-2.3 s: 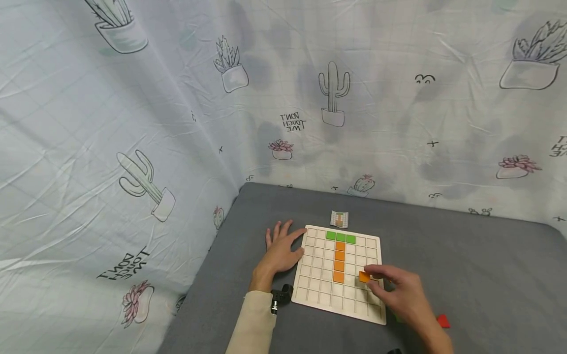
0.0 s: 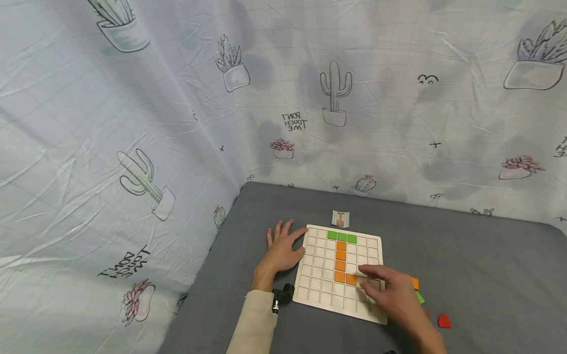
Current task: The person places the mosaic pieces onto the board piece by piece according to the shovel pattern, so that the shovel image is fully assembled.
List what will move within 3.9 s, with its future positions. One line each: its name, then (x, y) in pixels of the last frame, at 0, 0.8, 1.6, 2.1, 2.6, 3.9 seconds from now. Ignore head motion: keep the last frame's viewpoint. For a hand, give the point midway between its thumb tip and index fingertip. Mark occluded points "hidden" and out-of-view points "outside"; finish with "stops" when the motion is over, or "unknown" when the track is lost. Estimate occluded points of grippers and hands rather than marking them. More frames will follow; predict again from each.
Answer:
orange square tile: (415, 283) (415, 283) (415, 283) (415, 283) (413, 282) (375, 273)
right hand: (358, 279) (404, 281) (418, 284) (417, 286) (413, 285) (376, 275)

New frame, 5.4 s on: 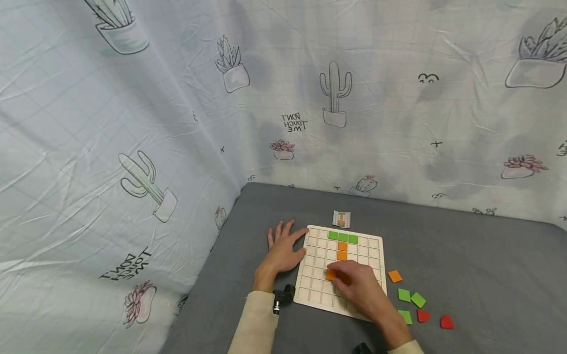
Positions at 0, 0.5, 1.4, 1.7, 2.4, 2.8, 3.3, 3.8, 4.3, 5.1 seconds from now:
right hand: (328, 277) (326, 277) (347, 274) (364, 275) (401, 279) (407, 281) (399, 279) (395, 280) stops

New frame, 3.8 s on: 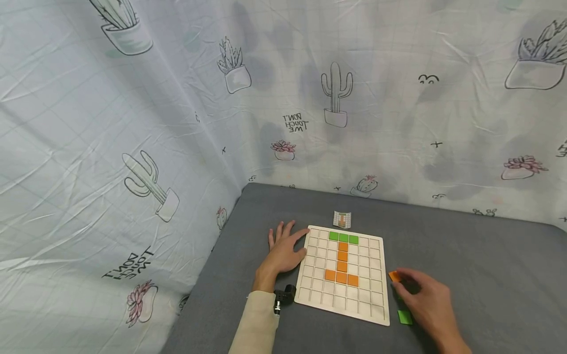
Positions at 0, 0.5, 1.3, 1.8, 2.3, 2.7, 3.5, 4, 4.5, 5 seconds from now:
orange square tile: (395, 276) (395, 275) (393, 275) (378, 282) (360, 286) (352, 289) (342, 289) stops
right hand: (396, 280) (396, 279) (395, 278) (381, 284) (362, 290) (353, 291) (340, 293) (336, 294) (338, 294) (354, 293)

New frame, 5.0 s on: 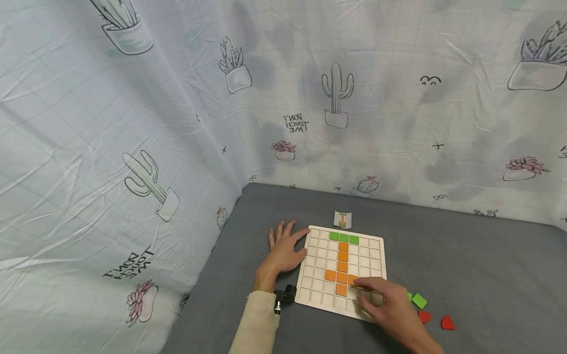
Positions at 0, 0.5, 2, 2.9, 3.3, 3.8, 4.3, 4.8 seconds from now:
green square tile: (419, 301) (419, 301) (419, 301) (418, 299) (414, 295) (397, 294) (383, 295) (366, 292)
right hand: (355, 293) (385, 295) (423, 301) (420, 305) (416, 301) (397, 299) (383, 299) (368, 296)

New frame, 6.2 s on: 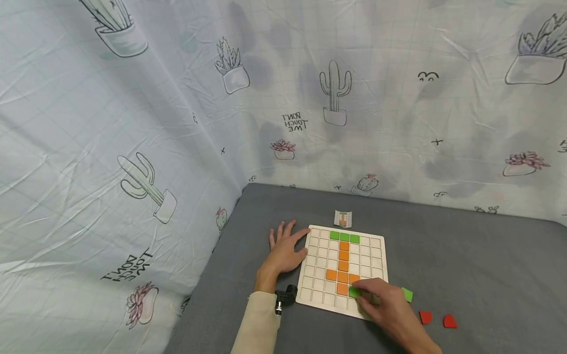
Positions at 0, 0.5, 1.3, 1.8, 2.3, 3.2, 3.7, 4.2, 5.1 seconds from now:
right hand: (353, 297) (352, 296) (369, 292) (401, 292) (425, 299) (419, 297) (410, 296) stops

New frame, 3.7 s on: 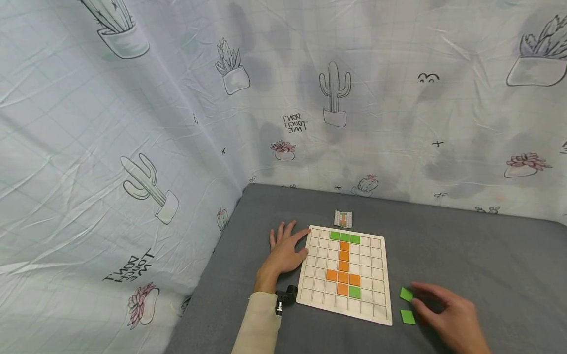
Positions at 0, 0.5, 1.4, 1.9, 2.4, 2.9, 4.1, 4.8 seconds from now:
green square tile: (407, 294) (407, 294) (407, 293) (406, 290) (392, 286) (370, 281) (334, 285) (331, 287)
right hand: (410, 296) (405, 295) (407, 296) (406, 293) (392, 288) (372, 284) (332, 288) (328, 292)

